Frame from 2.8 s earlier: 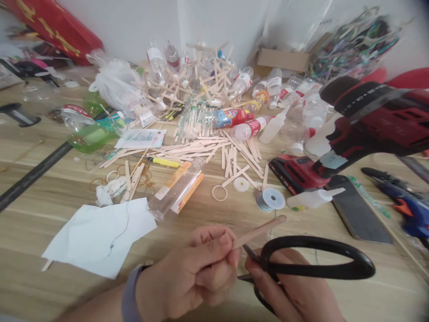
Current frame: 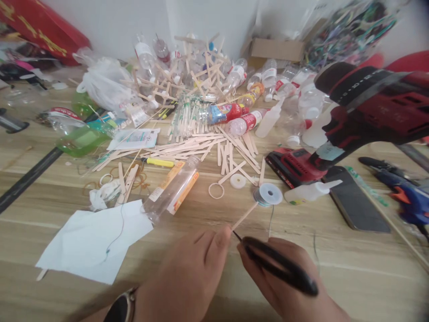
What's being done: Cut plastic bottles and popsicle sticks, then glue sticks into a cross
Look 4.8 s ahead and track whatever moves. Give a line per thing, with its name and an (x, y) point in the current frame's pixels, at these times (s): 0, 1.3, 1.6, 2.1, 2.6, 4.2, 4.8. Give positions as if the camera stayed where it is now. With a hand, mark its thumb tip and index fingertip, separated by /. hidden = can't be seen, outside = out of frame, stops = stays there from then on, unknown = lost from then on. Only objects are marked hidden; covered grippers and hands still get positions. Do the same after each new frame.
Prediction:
black scissors: (265, 257) (265, 259) (262, 257) (267, 259) (265, 261) (247, 260) (244, 258)
wooden popsicle stick: (238, 223) (238, 222) (240, 224) (239, 222) (238, 223) (227, 222) (226, 223)
left hand: (213, 250)/(230, 232) (217, 253)/(232, 230) (215, 250)/(231, 228) (216, 251)/(232, 229) (217, 250)/(231, 228) (218, 231)/(225, 244) (215, 233)/(221, 247)
right hand: (243, 246)/(246, 267) (244, 250)/(242, 266) (242, 247)/(241, 268) (244, 249)/(246, 269) (243, 248)/(242, 261) (250, 246)/(238, 233) (252, 247)/(240, 234)

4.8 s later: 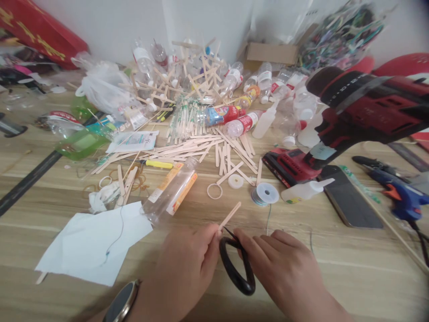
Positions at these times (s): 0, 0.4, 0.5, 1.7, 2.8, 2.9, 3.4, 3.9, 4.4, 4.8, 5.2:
black scissors: (241, 256) (242, 256) (244, 257) (244, 257) (261, 260) (264, 262) (266, 275) (258, 262) (259, 262) (260, 256) (257, 259)
wooden popsicle stick: (225, 222) (225, 223) (225, 223) (226, 222) (239, 233) (243, 233) (228, 240) (233, 235) (236, 234) (233, 226) (235, 228)
right hand: (249, 244)/(237, 233) (250, 242)/(237, 235) (251, 240)/(238, 236) (243, 243)/(233, 238) (248, 246)/(255, 287) (247, 250)/(248, 284) (249, 251)/(236, 243) (231, 253)/(232, 277) (240, 247)/(250, 286) (236, 247)/(235, 262) (233, 254)/(238, 285)

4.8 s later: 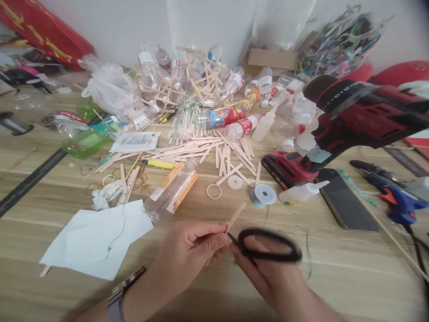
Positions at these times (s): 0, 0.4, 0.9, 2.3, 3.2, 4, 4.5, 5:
black scissors: (256, 253) (253, 256) (256, 257) (258, 256) (252, 264) (258, 259) (258, 256) (254, 253)
wooden popsicle stick: (231, 224) (233, 226) (234, 226) (224, 219) (226, 224) (237, 231) (232, 230) (232, 224)
left hand: (227, 233)/(228, 257) (228, 237)/(228, 264) (230, 236)/(230, 259) (223, 225)/(219, 237) (220, 232)/(222, 240) (217, 244)/(232, 247) (222, 242)/(231, 252) (221, 239)/(227, 250)
right hand: (233, 244)/(232, 259) (230, 250)/(234, 281) (232, 245)/(236, 280) (235, 248)/(245, 271) (244, 248)/(235, 242) (235, 251)/(236, 285) (234, 247)/(237, 270) (232, 247)/(237, 271)

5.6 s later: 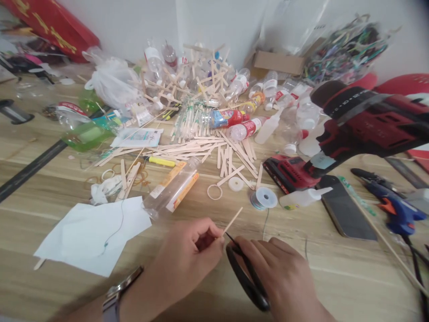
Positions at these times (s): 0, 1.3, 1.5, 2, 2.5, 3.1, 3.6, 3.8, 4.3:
black scissors: (247, 267) (269, 271) (268, 271) (256, 275) (252, 275) (247, 271) (257, 263) (256, 264) (255, 260)
wooden popsicle stick: (226, 229) (221, 217) (222, 220) (226, 230) (227, 230) (226, 229) (232, 234) (234, 239) (232, 230)
left hand: (223, 240)/(223, 253) (220, 221)/(213, 230) (226, 228)/(213, 237) (228, 239)/(214, 248) (224, 239)/(214, 249) (221, 239)/(218, 251) (220, 243)/(219, 264) (219, 254)/(226, 271) (217, 241)/(216, 263)
right hand: (246, 250)/(236, 245) (247, 251)/(238, 247) (250, 248)/(239, 248) (253, 259)/(235, 245) (248, 255)/(236, 243) (247, 252)/(237, 240) (236, 253)/(237, 270) (233, 261)/(233, 285) (234, 249)/(235, 269)

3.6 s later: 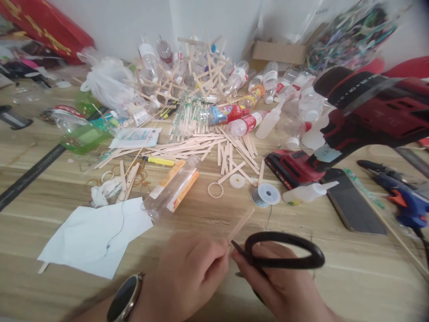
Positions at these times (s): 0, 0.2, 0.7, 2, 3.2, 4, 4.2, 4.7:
black scissors: (260, 262) (259, 264) (258, 260) (265, 278) (255, 269) (265, 261) (258, 270) (260, 255)
wooden popsicle stick: (233, 233) (235, 239) (233, 230) (231, 227) (229, 226) (240, 232) (233, 228) (235, 225)
left hand: (221, 244)/(221, 265) (221, 255)/(228, 272) (218, 241)/(218, 264) (219, 230)/(222, 248) (218, 234)/(224, 245) (226, 252)/(235, 239) (222, 239)/(228, 249) (221, 243)/(231, 242)
right hand: (238, 252)/(240, 270) (235, 261)/(236, 286) (236, 248)/(238, 269) (244, 255)/(235, 251) (258, 251)/(239, 239) (242, 252)/(248, 279) (255, 255)/(240, 242) (239, 247)/(244, 269)

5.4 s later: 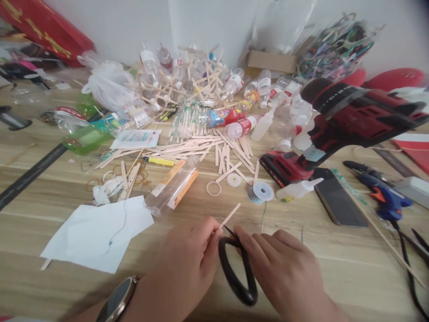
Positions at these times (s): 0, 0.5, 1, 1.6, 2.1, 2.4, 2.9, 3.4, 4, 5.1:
black scissors: (243, 257) (263, 268) (265, 265) (258, 266) (248, 261) (245, 259) (243, 254) (253, 246) (253, 247) (271, 268)
wooden popsicle stick: (225, 222) (236, 227) (218, 207) (226, 223) (228, 225) (228, 224) (229, 224) (227, 223) (229, 221) (220, 206)
left hand: (218, 231)/(220, 248) (224, 239)/(231, 244) (211, 225)/(220, 209) (220, 229)/(221, 242) (221, 232)/(222, 248) (222, 233)/(225, 248) (220, 239)/(224, 246) (218, 233)/(222, 244) (219, 230)/(225, 237) (213, 210)/(215, 216)
right hand: (250, 242)/(234, 231) (255, 251)/(242, 247) (237, 256)/(239, 283) (267, 247)/(249, 232) (268, 245)/(250, 231) (266, 242)/(252, 234) (261, 237)/(256, 252) (234, 238)/(254, 270) (234, 237)/(241, 264) (266, 249)/(253, 261)

